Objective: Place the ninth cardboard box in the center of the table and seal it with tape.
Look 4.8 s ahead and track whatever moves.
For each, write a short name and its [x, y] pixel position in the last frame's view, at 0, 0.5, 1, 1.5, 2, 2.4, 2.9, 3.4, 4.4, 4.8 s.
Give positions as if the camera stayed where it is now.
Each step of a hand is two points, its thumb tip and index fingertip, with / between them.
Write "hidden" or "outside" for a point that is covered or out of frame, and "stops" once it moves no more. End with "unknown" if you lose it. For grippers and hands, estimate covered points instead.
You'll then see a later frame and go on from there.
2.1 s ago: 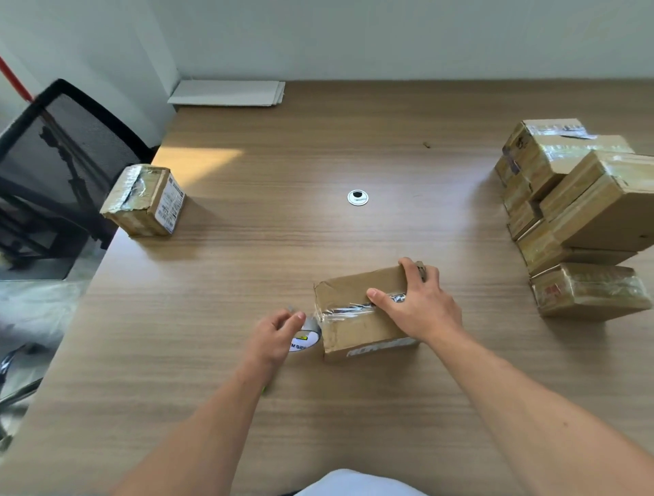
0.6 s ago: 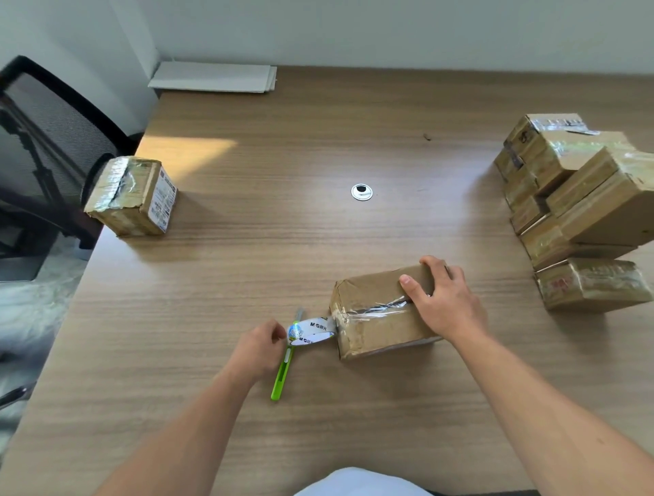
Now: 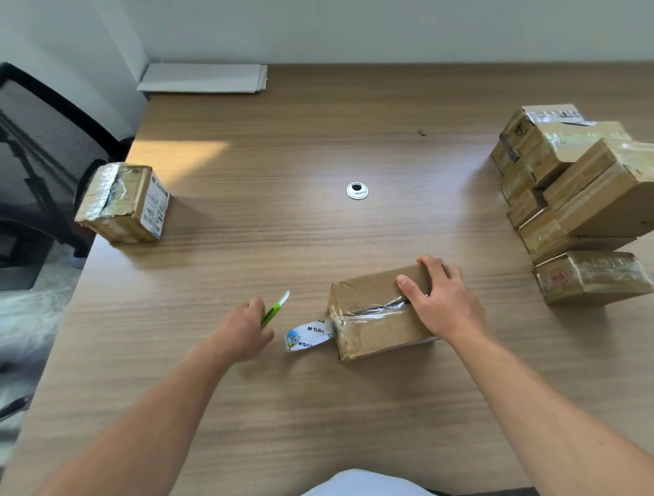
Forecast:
rectangular cardboard box with white label: [383, 311] [382, 311] [382, 312] [382, 311] [383, 311] [384, 312] [384, 311] [388, 311] [406, 308] [406, 308]
roll of clear tape: [310, 334] [310, 334] [310, 334] [310, 334] [310, 334] [322, 333] [309, 343] [295, 331] [298, 325] [256, 335]
green utility knife: [269, 315] [277, 300] [291, 296] [255, 295] [282, 387] stops
left hand: [266, 328]/[258, 320] [312, 317]/[301, 311] [324, 311]/[310, 305] [282, 293]/[275, 296] [264, 337]/[271, 336] [334, 322]/[333, 315] [319, 323]/[323, 325] [298, 304]/[302, 308] [292, 305]/[302, 285] [244, 338]/[256, 340]
right hand: [403, 275]/[420, 260] [402, 275]/[420, 259] [402, 276]/[418, 260] [402, 276]/[420, 260] [404, 275]/[420, 260] [403, 275]/[419, 260] [402, 275]/[419, 261] [406, 259]/[422, 240] [303, 289]/[306, 294] [254, 275]/[257, 282]

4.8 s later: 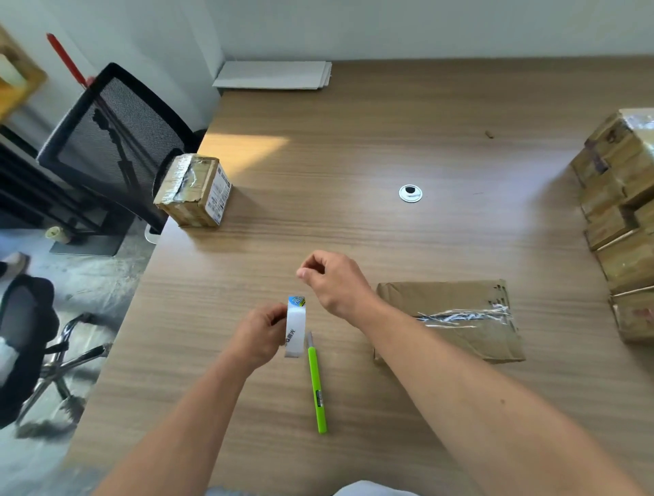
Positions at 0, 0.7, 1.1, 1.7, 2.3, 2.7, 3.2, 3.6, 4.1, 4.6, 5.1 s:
rectangular cardboard box with white label: [450, 321] [450, 321] [450, 321] [450, 321] [450, 321] [450, 318] [400, 307] [381, 300] stops
roll of clear tape: [295, 326] [277, 337] [277, 337] [273, 329] stops
left hand: [285, 327]/[295, 331] [268, 351]/[269, 342] [268, 348]/[269, 344] [255, 285]/[259, 283] [400, 297]/[411, 302] [417, 292]/[416, 298] [383, 292]/[364, 298] [355, 283]/[342, 295] [339, 273]/[330, 304] [346, 278]/[332, 299] [342, 278]/[332, 301]
right hand: [300, 270]/[302, 277] [287, 298]/[297, 295] [302, 286]/[306, 279] [314, 271]/[312, 274] [446, 245]/[431, 242] [480, 288]/[526, 271] [413, 300]/[469, 255] [390, 287]/[452, 266] [414, 279]/[440, 263] [395, 283]/[448, 262] [409, 280]/[444, 261]

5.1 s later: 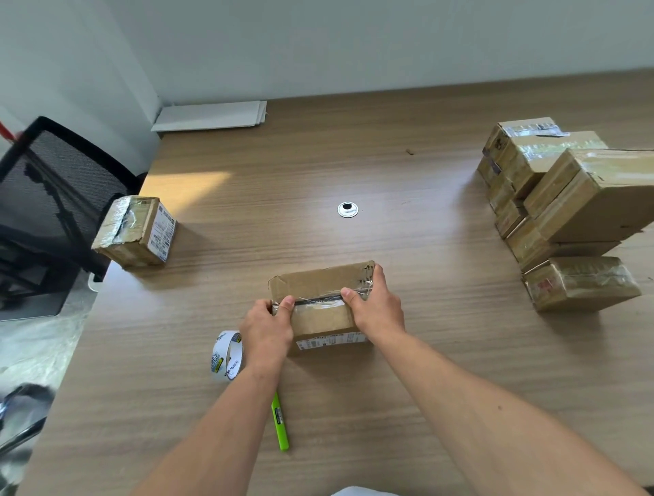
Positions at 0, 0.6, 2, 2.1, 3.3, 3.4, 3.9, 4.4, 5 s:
rectangular cardboard box with white label: [323, 307] [323, 307] [321, 303] [322, 303] [349, 307] [350, 306] [358, 312] [347, 311] [348, 313]
left hand: [285, 293]/[279, 316] [290, 291]/[275, 314] [299, 293]/[281, 311] [289, 293]/[280, 313] [288, 314]/[303, 322] [290, 316]/[306, 323] [324, 276]/[332, 298] [321, 283]/[319, 312] [333, 278]/[317, 302]
right hand: [346, 286]/[377, 264] [346, 278]/[373, 273] [334, 290]/[368, 287] [347, 285]/[367, 289] [401, 276]/[383, 290] [400, 273]/[383, 283] [375, 271]/[387, 271] [354, 278]/[376, 276] [341, 280]/[379, 272]

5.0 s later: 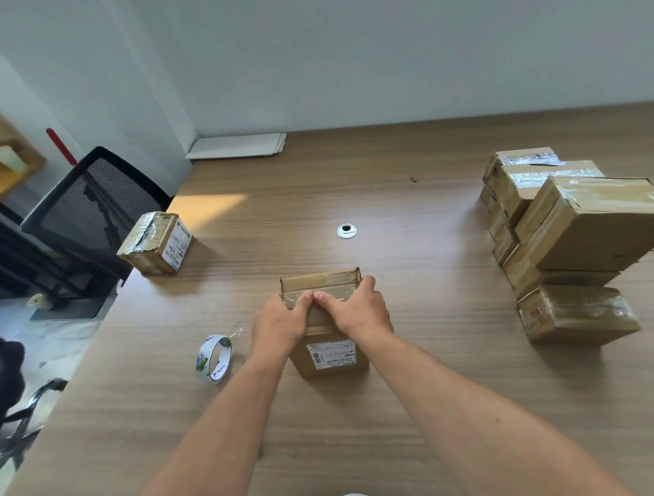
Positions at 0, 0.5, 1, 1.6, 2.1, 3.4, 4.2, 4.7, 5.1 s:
rectangular cardboard box with white label: [325, 325] [323, 324] [322, 324] [324, 325] [321, 320] [330, 304] [331, 328] stops
left hand: [308, 289]/[294, 312] [287, 295]/[285, 323] [296, 285]/[292, 320] [290, 300]/[292, 320] [300, 290]/[288, 313] [278, 296]/[294, 303] [308, 308]/[297, 318] [291, 305]/[296, 324] [311, 307]/[297, 313]
right hand: [314, 291]/[357, 288] [343, 290]/[354, 293] [345, 283]/[343, 288] [347, 291]/[342, 294] [336, 279]/[344, 289] [378, 292]/[369, 303] [348, 304]/[373, 307] [372, 294]/[376, 318] [357, 303]/[367, 309]

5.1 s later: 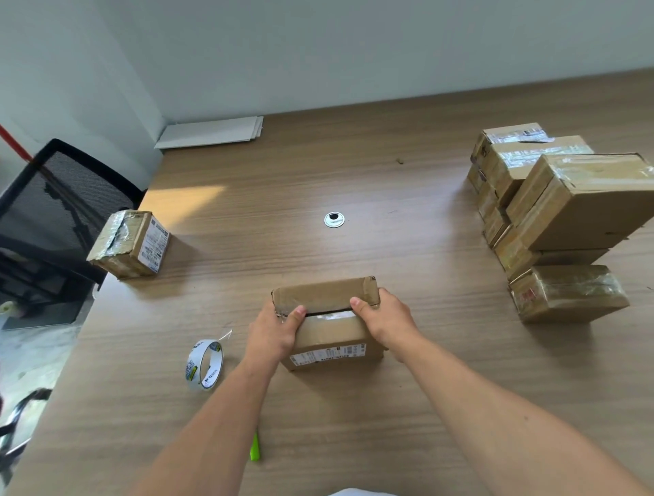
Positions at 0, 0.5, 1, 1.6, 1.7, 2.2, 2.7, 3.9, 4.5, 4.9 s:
rectangular cardboard box with white label: [327, 322] [329, 323] [339, 313] [423, 299] [440, 298] [508, 341] [558, 344] [575, 335] stops
left hand: [304, 305]/[289, 311] [285, 309]/[297, 318] [281, 305]/[302, 308] [380, 312]/[385, 294] [403, 314]/[405, 296] [485, 352]/[482, 335] [545, 347]/[537, 329] [509, 367]/[495, 354] [347, 409]/[342, 396] [268, 387]/[270, 374]
right hand: [351, 297]/[361, 302] [370, 292]/[360, 300] [400, 294]/[380, 300] [517, 289]/[495, 283] [547, 287]/[522, 282] [638, 343]/[613, 331] outside [608, 396]/[598, 405] [409, 400]/[402, 385] [334, 366]/[332, 384]

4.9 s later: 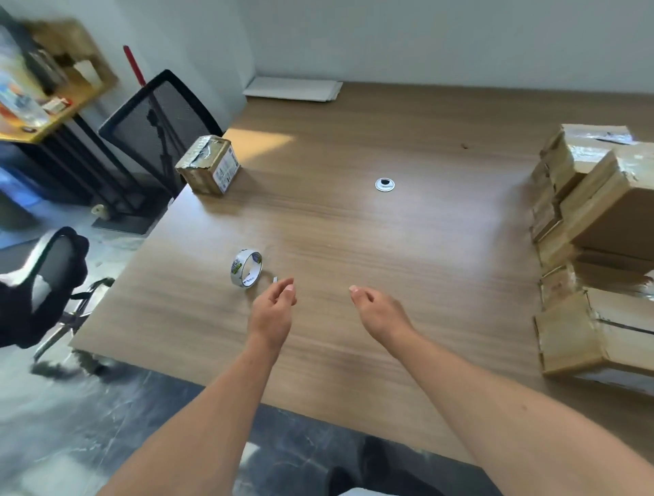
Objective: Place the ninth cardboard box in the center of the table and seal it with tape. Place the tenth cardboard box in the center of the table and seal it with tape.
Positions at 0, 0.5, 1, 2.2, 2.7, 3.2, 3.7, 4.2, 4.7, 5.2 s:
small worn cardboard box: [208, 165] [208, 165] [208, 165] [224, 161] [275, 179] [337, 241] [345, 268] [348, 263] [340, 265] [335, 262]
left hand: [295, 287]/[298, 281] [222, 227]/[227, 220] [187, 185]/[188, 187] [190, 159]/[202, 168] [243, 185]/[255, 189] [310, 248]/[315, 248] [308, 244]/[305, 244] [321, 239]/[325, 249] [314, 249]/[318, 264] [304, 223]/[302, 222]
right hand: [352, 287]/[346, 304] [283, 215]/[280, 228] [230, 180]/[235, 191] [229, 158]/[241, 164] [288, 183]/[298, 183] [358, 240]/[362, 235] [373, 266]/[370, 259] [377, 253]/[379, 269] [367, 253]/[371, 261] [364, 226]/[374, 218]

